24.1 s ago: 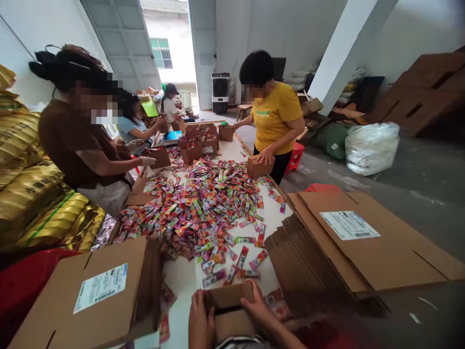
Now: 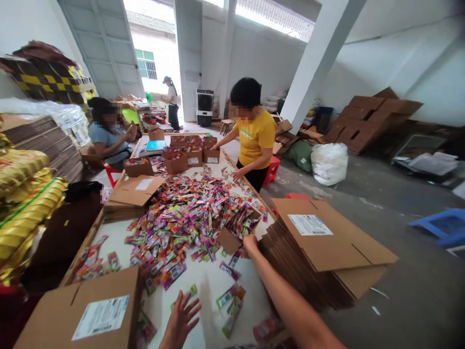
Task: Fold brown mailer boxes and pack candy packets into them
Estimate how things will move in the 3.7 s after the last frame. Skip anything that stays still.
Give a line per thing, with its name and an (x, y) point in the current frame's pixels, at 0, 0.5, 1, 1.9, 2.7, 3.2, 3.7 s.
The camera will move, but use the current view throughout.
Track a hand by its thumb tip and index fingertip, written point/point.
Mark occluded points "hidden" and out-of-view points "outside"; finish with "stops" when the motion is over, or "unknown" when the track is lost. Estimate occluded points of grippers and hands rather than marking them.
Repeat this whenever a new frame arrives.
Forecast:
brown mailer box: (327, 233) (327, 233) (305, 229) (202, 281) (193, 304) (203, 326) (204, 333)
left hand: (181, 291)/(191, 292) (187, 296)/(195, 298) (198, 291)/(205, 293) (152, 280)/(150, 276) (150, 292)/(157, 286) (178, 331)/(174, 308) outside/(179, 335)

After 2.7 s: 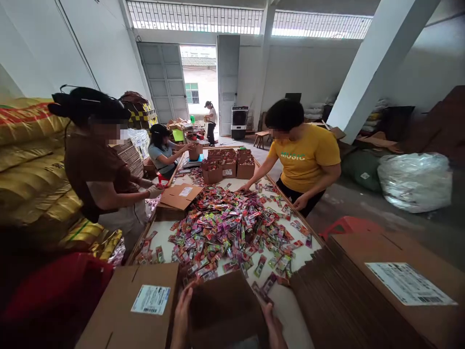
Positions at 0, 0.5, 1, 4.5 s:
brown mailer box: (225, 312) (234, 341) (234, 348) (209, 312)
left hand: (190, 285)/(194, 282) (211, 335)/(207, 310) outside/(211, 338) (203, 326)/(200, 331)

